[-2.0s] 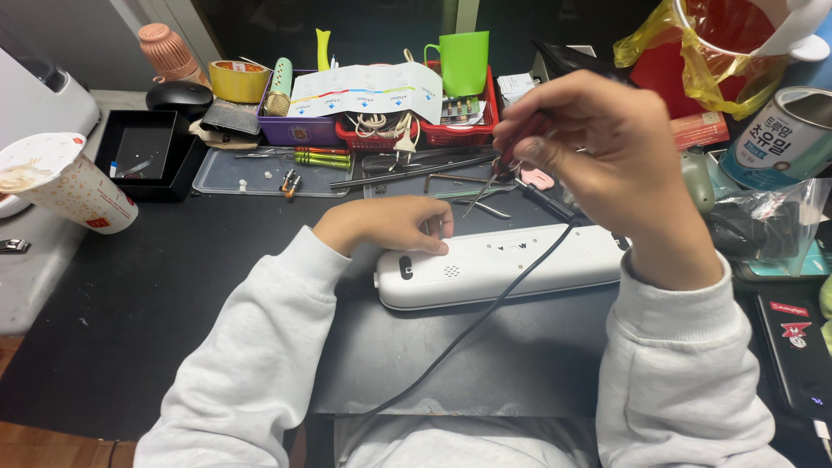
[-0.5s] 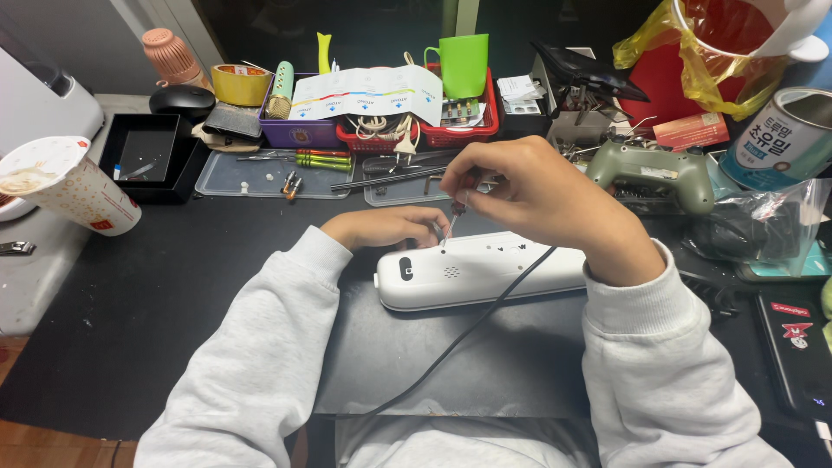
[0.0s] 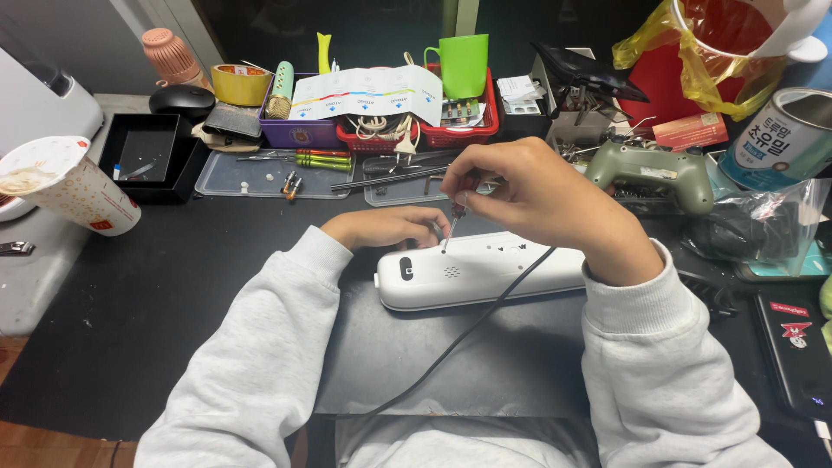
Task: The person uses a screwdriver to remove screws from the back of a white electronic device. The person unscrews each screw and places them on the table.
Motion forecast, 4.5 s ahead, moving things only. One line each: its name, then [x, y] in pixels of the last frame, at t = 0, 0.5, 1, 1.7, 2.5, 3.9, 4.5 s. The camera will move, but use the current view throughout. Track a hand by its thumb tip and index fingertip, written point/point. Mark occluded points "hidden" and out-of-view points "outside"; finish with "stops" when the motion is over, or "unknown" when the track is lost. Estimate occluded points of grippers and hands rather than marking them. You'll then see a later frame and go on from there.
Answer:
right hand: [463, 198]/[448, 193] [459, 200]/[446, 194] [444, 208]/[436, 194] [446, 196]/[430, 190] [443, 199]/[414, 179] [439, 211]/[420, 194] [444, 207]/[411, 186]

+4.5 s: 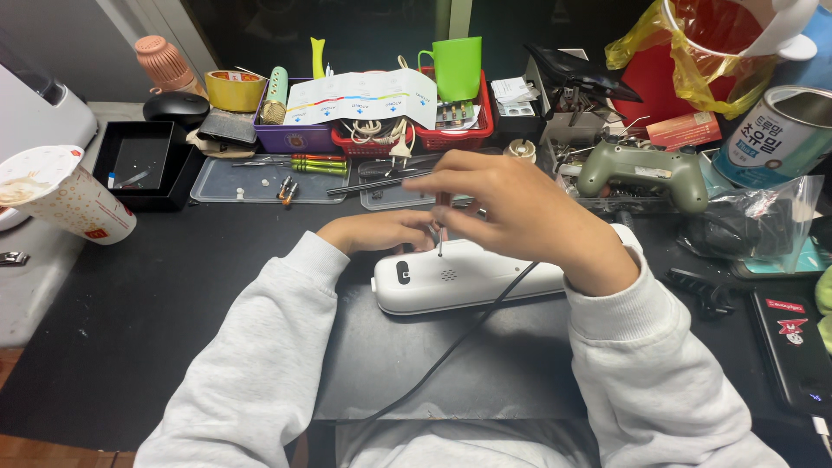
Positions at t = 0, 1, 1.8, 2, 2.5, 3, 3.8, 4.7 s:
right hand: [440, 210]/[406, 189] [449, 207]/[407, 181] [445, 208]/[410, 186] [440, 213]/[422, 199] [438, 210]/[411, 192] [443, 211]/[409, 187] [447, 209]/[417, 196] [443, 214]/[426, 208]

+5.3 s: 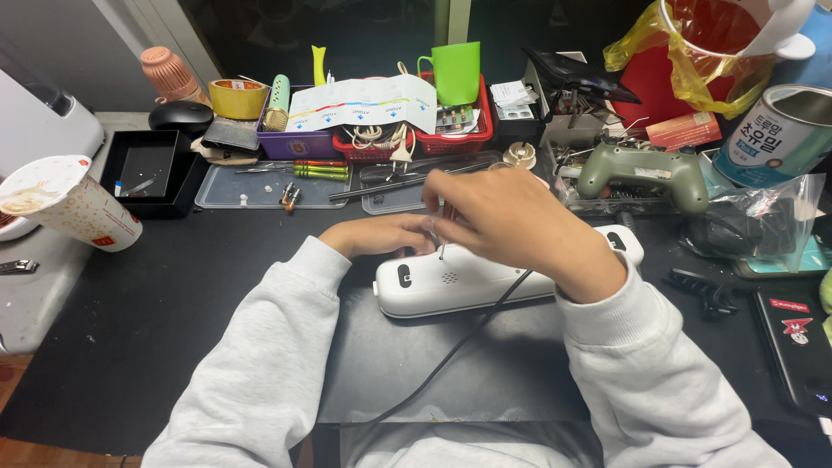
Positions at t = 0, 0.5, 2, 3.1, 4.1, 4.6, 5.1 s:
red-handled screwdriver: [445, 220] [442, 220] [489, 185] [495, 179] [556, 152] [557, 155] [543, 172]
left hand: [432, 249]/[448, 245] [432, 248]/[450, 244] [367, 188]/[375, 186] [369, 200]/[366, 200] [485, 248]/[477, 247] [487, 252]/[475, 245] [488, 250]/[483, 241]
right hand: [442, 222]/[434, 207] [437, 213]/[426, 203] [479, 168]/[459, 138] [485, 158]/[475, 136] [554, 125]/[546, 96] [551, 127]/[544, 99] [540, 165]/[530, 139]

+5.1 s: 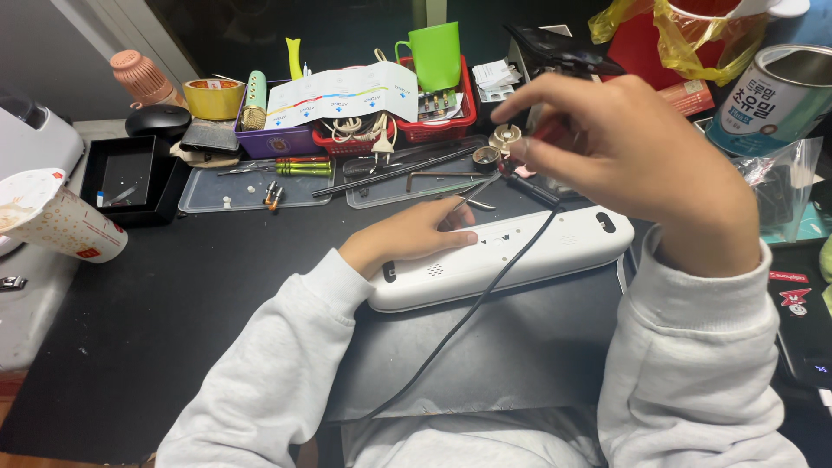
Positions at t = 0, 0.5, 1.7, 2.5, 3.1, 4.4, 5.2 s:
red-handled screwdriver: [517, 156] [506, 182] [488, 191] [478, 195] stops
right hand: [513, 149]/[502, 122] [523, 182]/[504, 179] [489, 186]/[474, 175] [472, 175]/[474, 178] [460, 183]/[446, 175] [465, 189]/[492, 190] [483, 192]/[487, 192]

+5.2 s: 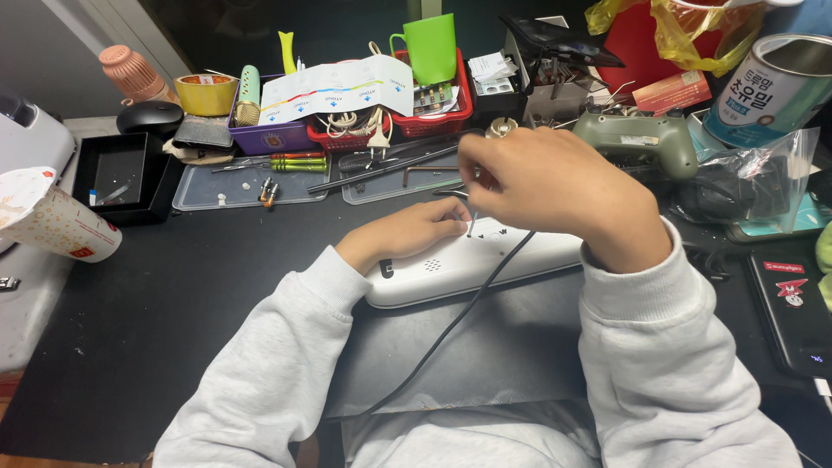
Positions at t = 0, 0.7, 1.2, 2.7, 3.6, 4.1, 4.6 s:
right hand: [480, 187]/[484, 186] [463, 189]/[455, 179] [471, 184]/[438, 185] [468, 172]/[511, 182] [474, 187]/[452, 194] [476, 179]/[477, 188] [465, 183]/[481, 187]

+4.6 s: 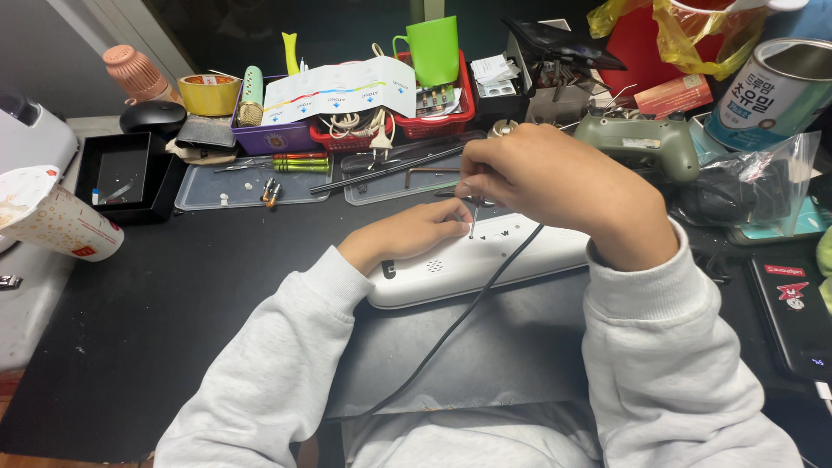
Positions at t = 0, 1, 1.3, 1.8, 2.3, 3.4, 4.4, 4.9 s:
red-handled screwdriver: [478, 195] [480, 192] [484, 191] [466, 194] [469, 194] [482, 193] [512, 169] [505, 173]
left hand: [469, 225]/[471, 231] [467, 225]/[469, 231] [467, 225]/[469, 232] [464, 221]/[472, 225] [465, 222]/[473, 224] [468, 221]/[475, 223] [350, 184]/[357, 179] [347, 188]/[366, 197]
right hand: [467, 185]/[483, 188] [463, 182]/[517, 176] [466, 170]/[490, 168] [465, 182]/[431, 185] [463, 187]/[459, 177] [476, 167]/[478, 169] [498, 148]/[499, 131] [493, 153]/[492, 134]

